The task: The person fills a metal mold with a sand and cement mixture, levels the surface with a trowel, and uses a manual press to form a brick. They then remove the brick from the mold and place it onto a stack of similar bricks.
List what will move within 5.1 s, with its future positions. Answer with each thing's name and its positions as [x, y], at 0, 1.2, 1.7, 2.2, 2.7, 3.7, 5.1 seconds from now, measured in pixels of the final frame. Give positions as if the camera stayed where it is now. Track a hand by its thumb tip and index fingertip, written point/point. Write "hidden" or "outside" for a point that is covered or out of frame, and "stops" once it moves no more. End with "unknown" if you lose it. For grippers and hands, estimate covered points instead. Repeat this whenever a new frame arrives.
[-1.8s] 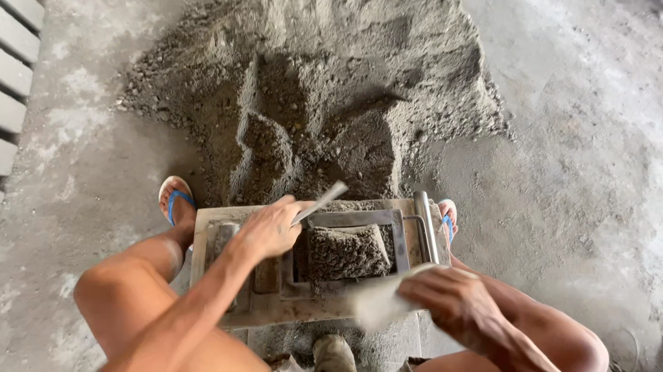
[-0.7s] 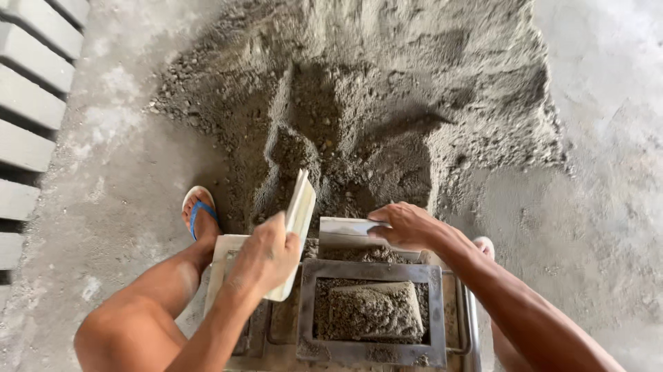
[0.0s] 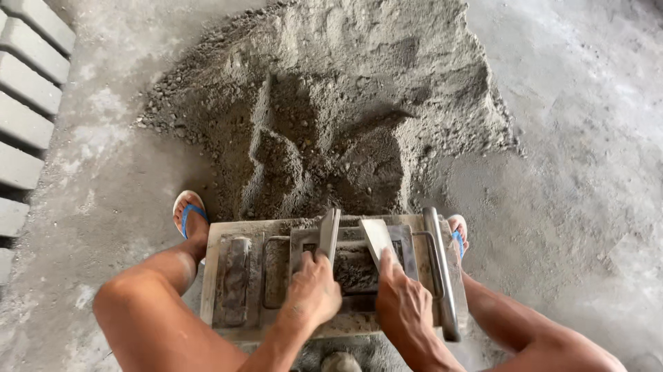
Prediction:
rectangular metal scraper plate: [328, 240] [290, 181] [336, 184] [325, 191] stops
rectangular metal scraper plate: [380, 246] [411, 183] [366, 184] stops
wooden tamper block with handle: hidden hidden hidden outside outside [342, 242] [333, 276]
steel pipe: [440, 273] [440, 273] [440, 273] [440, 273] [440, 273] [440, 273] [396, 324]
left hand: [328, 285]/[321, 261] [281, 194]/[283, 188] [327, 200]/[320, 192] [138, 234]/[140, 243] outside [371, 267]/[355, 237] [315, 311]/[312, 248]
right hand: [397, 276]/[398, 253] [417, 188]/[419, 192] [375, 193]/[380, 183] [175, 203]/[181, 211] [125, 354]/[118, 347] [438, 252]/[445, 245] [381, 286]/[379, 305]

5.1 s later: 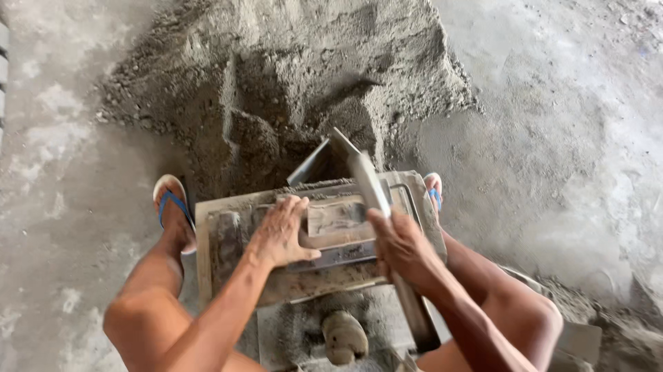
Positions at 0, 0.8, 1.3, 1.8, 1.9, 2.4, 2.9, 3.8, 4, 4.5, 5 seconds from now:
wooden tamper block with handle: [334, 222] [331, 217] [332, 231] [337, 230] [335, 212] [350, 220] [334, 211] outside outside hidden hidden
steel pipe: [395, 253] [364, 263] [368, 279] [366, 284] [387, 271] [405, 242] [396, 194] stops
left hand: [317, 267]/[307, 211] [322, 263]/[307, 207] [322, 264]/[305, 208] [323, 262]/[306, 207] [323, 260]/[306, 207] [362, 246]/[349, 205] [348, 230]/[331, 206] outside [100, 341]/[81, 333] [326, 215]/[318, 187] [356, 255]/[325, 222]
right hand: [378, 222]/[378, 241] [357, 236]/[358, 267] [359, 239]/[354, 264] [364, 251]/[354, 275] [384, 248]/[372, 278] [432, 244]/[425, 258] [379, 225]/[364, 192] outside [77, 367]/[43, 357] [370, 215]/[376, 194] [338, 189]/[347, 164]

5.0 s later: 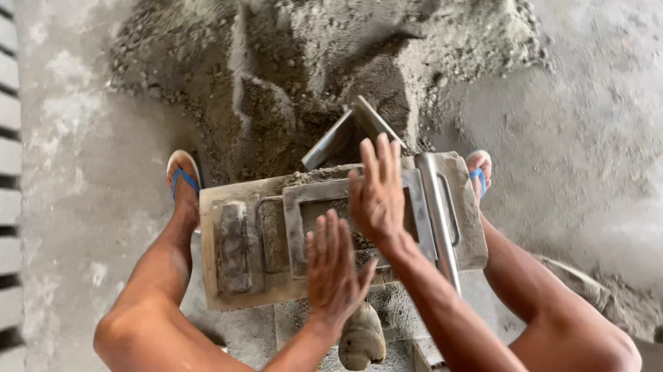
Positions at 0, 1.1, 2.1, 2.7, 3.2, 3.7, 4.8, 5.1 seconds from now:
thin flat trowel blade: hidden outside outside outside outside [643, 290] [543, 340] outside
left hand: [378, 264]/[341, 225] outside outside outside outside [654, 254]/[632, 246] outside outside
right hand: [358, 184]/[371, 153] outside outside outside outside/[660, 371] [641, 305]/[636, 281] [547, 370]/[544, 370] outside

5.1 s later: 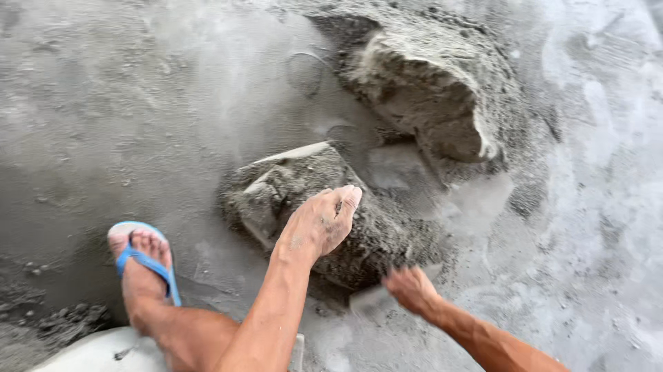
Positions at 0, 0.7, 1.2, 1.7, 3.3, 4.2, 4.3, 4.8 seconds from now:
thin flat trowel blade: [381, 292] [407, 221] [359, 309] [380, 288] outside outside outside outside
left hand: [352, 200]/[356, 201] [382, 225]/[372, 225] [364, 235]/[363, 243] [272, 270]/[286, 240] outside outside outside outside
right hand: [401, 293]/[395, 291] [412, 256]/[414, 239] [351, 329]/[367, 327] [377, 314]/[383, 306] outside outside outside outside

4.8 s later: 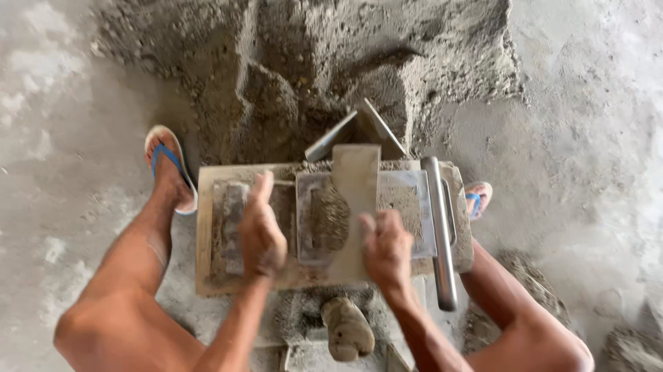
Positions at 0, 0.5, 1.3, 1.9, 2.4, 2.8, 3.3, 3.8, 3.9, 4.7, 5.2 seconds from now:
thin flat trowel blade: [354, 212] [366, 228] [416, 194] [399, 233] [391, 211] outside [573, 368] hidden hidden hidden hidden
metal press lid with handle: [232, 227] [232, 227] [232, 227] [232, 227] [232, 227] [232, 227] [232, 227] [232, 227] [232, 227] [332, 213] [376, 219]
left hand: [263, 214]/[269, 181] [317, 211]/[319, 182] [333, 209]/[331, 179] [336, 217]/[325, 185] [353, 177]/[379, 160] outside [655, 333]/[626, 322] [408, 207]/[402, 209] [324, 206]/[321, 197] [362, 232]/[338, 204] [415, 240]/[396, 206]
right hand: [367, 225]/[373, 227] [375, 237]/[399, 211] [440, 208]/[434, 197] [413, 255]/[410, 242] [417, 243]/[407, 229] outside outside/[577, 363] [443, 225]/[433, 214] [398, 222]/[388, 210] [467, 243]/[453, 248] [471, 240]/[455, 243]

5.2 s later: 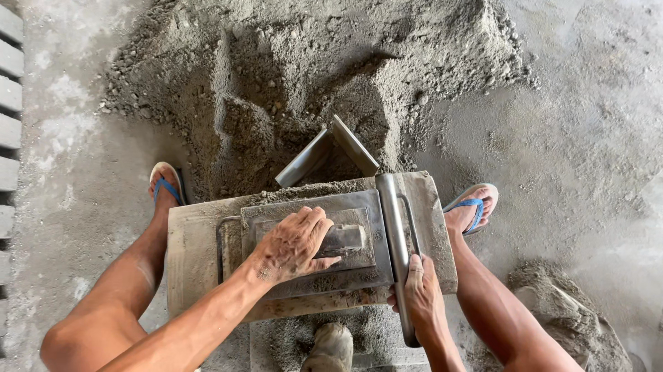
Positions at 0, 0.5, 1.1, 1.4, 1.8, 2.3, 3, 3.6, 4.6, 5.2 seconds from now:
steel pipe: [399, 258] [402, 268] [307, 315] [311, 305] [303, 302] [313, 302] [309, 290] [321, 300] [415, 233] [416, 239]
metal press lid with handle: [321, 243] [317, 241] [307, 252] [304, 243] [307, 245] [309, 242] [303, 244] [309, 248] [316, 246] outside
rectangular metal brick mold with handles: [317, 246] [317, 246] [317, 246] [317, 246] [317, 246] [317, 246] [317, 246] [317, 246] [325, 248] outside
left hand: [340, 268]/[326, 230] [347, 270]/[328, 218] [296, 290]/[276, 222] [293, 294]/[273, 228] [296, 292]/[272, 225] [296, 291]/[276, 226] [291, 298]/[271, 229] [296, 295]/[275, 228] [222, 218]/[234, 235] [244, 313]/[246, 328]
right hand: [418, 261]/[409, 264] [415, 270]/[423, 252] [284, 266]/[290, 289] [302, 274]/[311, 284] [295, 284]/[298, 303] [303, 280]/[306, 294] [301, 287]/[309, 301] [311, 280]/[314, 295] [419, 230]/[430, 230] [431, 366]/[422, 359]

